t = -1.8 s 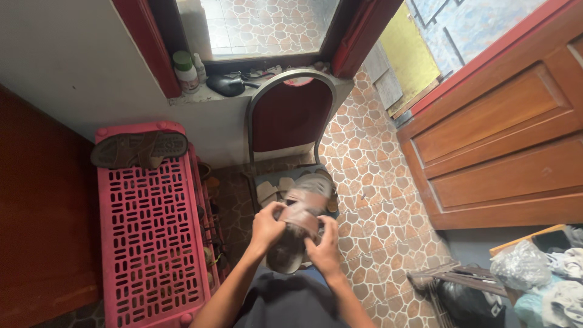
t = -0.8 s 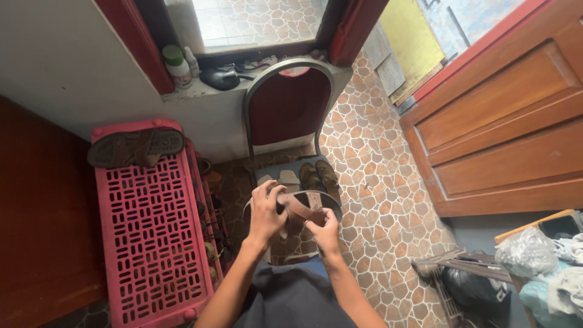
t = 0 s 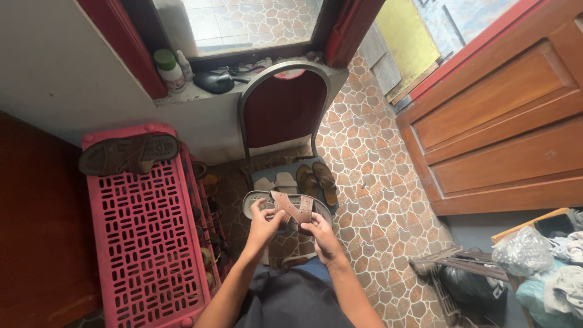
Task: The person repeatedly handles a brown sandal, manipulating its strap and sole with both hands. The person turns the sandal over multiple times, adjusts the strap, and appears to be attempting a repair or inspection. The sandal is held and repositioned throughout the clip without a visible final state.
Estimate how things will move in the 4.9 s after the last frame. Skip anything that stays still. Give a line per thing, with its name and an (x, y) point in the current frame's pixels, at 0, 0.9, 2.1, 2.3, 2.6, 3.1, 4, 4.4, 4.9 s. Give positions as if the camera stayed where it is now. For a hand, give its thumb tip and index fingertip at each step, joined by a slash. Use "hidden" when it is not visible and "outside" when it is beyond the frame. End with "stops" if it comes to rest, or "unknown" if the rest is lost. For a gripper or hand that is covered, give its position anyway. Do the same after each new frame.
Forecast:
brown cross-strap sandal: (288, 209) (266, 205) (286, 196) (286, 210) (279, 215) (272, 226) (280, 235) (285, 217) (289, 220)
left hand: (282, 212)/(265, 199) (279, 205)/(270, 200) (276, 219)/(289, 212) (280, 229)/(287, 227) (278, 234)/(290, 229) (274, 239)/(270, 241) (280, 245)/(282, 242) (272, 226)/(273, 214) (282, 228)/(277, 220)
right hand: (303, 224)/(302, 213) (304, 230)/(309, 212) (300, 231)/(311, 205) (305, 230)/(309, 208) (301, 256)/(292, 223) (310, 243)/(310, 218) (300, 260)/(299, 221) (301, 246)/(308, 211) (303, 251)/(315, 220)

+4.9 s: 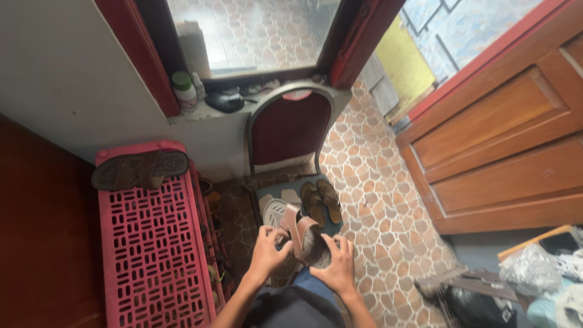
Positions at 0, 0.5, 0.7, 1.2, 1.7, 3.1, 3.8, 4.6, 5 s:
brown cross-strap sandal: (298, 234) (291, 242) (289, 241) (291, 239) (294, 240) (321, 256) (331, 256) (301, 231) (306, 242)
left hand: (291, 243)/(285, 235) (282, 241)/(272, 228) (280, 244)/(271, 234) (283, 246)/(277, 236) (284, 246)/(275, 232) (304, 264)/(308, 246) (322, 265)/(325, 240) (296, 239)/(285, 228) (306, 250)/(294, 232)
right hand: (313, 266)/(323, 234) (309, 276)/(318, 240) (310, 273)/(321, 236) (302, 268)/(315, 242) (298, 257)/(309, 229) (318, 255)/(318, 249) (329, 251)/(328, 250) (313, 254)/(329, 227) (306, 263)/(310, 249)

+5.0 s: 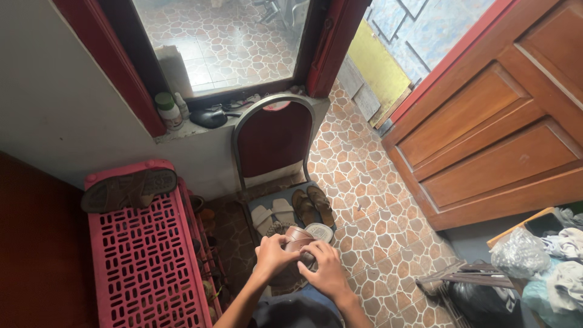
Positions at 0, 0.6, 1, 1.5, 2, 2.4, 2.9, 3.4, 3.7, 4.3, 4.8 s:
brown cross-strap sandal: (299, 245) (302, 237) (308, 228) (330, 215) (323, 218) (331, 236) (375, 232) (390, 242) (392, 246) (389, 241) (373, 225)
left hand: (300, 253)/(288, 237) (298, 243)/(292, 234) (310, 236)/(306, 230) (331, 226)/(327, 220) (323, 235)/(313, 228) (332, 255)/(324, 244) (352, 247)/(349, 215) (367, 261)/(368, 214) (374, 264)/(372, 218) (374, 261)/(369, 219) (355, 239)/(351, 224)
right hand: (299, 265)/(303, 251) (297, 263)/(302, 251) (310, 253)/(313, 242) (329, 242)/(332, 233) (337, 234)/(340, 219) (341, 249)/(335, 229) (373, 231)/(379, 232) (388, 244)/(391, 245) (393, 245)/(396, 245) (387, 241)/(391, 242) (383, 228)/(385, 227)

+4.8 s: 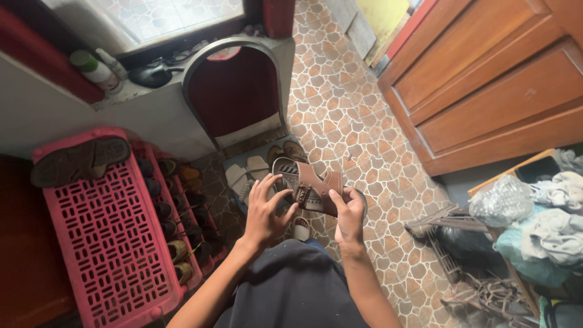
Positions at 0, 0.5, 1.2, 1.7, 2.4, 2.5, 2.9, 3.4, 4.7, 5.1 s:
brown cross-strap sandal: (319, 190) (308, 190) (292, 187) (296, 187) (289, 190) (290, 190) (289, 189) (272, 189) (280, 197) (280, 197)
left hand: (294, 206)/(289, 191) (288, 207)/(279, 198) (271, 205)/(269, 187) (274, 207)/(271, 186) (280, 205)/(260, 181) (277, 205)/(260, 182) (275, 206)/(257, 183) (263, 199)/(250, 182) (267, 207)/(259, 201) (266, 205)/(260, 201)
right hand: (332, 192)/(336, 191) (323, 194)/(325, 190) (303, 188)/(305, 184) (306, 186)/(308, 184) (306, 196)/(305, 189) (304, 197)/(304, 190) (303, 196)/(301, 189) (291, 205)/(288, 182) (289, 198)/(294, 194) (287, 199)/(295, 193)

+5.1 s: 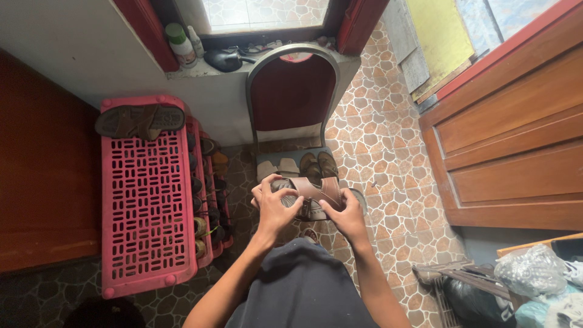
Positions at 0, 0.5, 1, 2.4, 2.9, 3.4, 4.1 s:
brown cross-strap sandal: (316, 199) (310, 193) (325, 206) (294, 192) (294, 192) (306, 202) (312, 208)
left hand: (302, 202)/(296, 197) (294, 200)/(288, 193) (309, 225)/(302, 181) (298, 214)/(270, 188) (296, 208)/(280, 193) (305, 212)/(285, 204) (307, 215)/(290, 205)
right hand: (322, 202)/(330, 198) (324, 206)/(325, 200) (328, 207)/(325, 202) (333, 212)/(337, 190) (317, 224)/(322, 190) (346, 218)/(353, 180) (348, 218)/(367, 174)

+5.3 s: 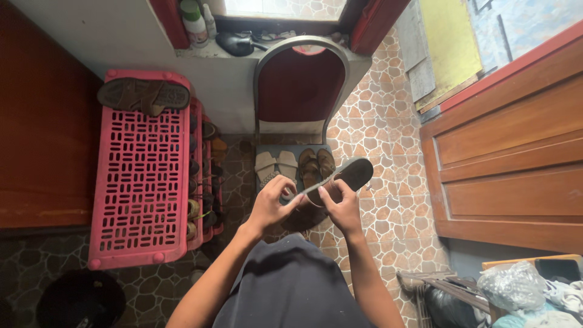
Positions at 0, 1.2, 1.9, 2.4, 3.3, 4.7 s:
brown cross-strap sandal: (323, 189) (311, 205) (315, 211) (318, 205) (324, 190) (299, 181)
left hand: (302, 197)/(293, 190) (314, 229)/(307, 181) (314, 216)/(314, 191) (313, 210)/(312, 193) (309, 211)/(300, 181) (303, 191)/(298, 174)
right hand: (322, 190)/(326, 191) (322, 222)/(315, 213) (323, 215)/(316, 194) (323, 205)/(333, 187) (327, 204)/(341, 178) (313, 209)/(333, 182)

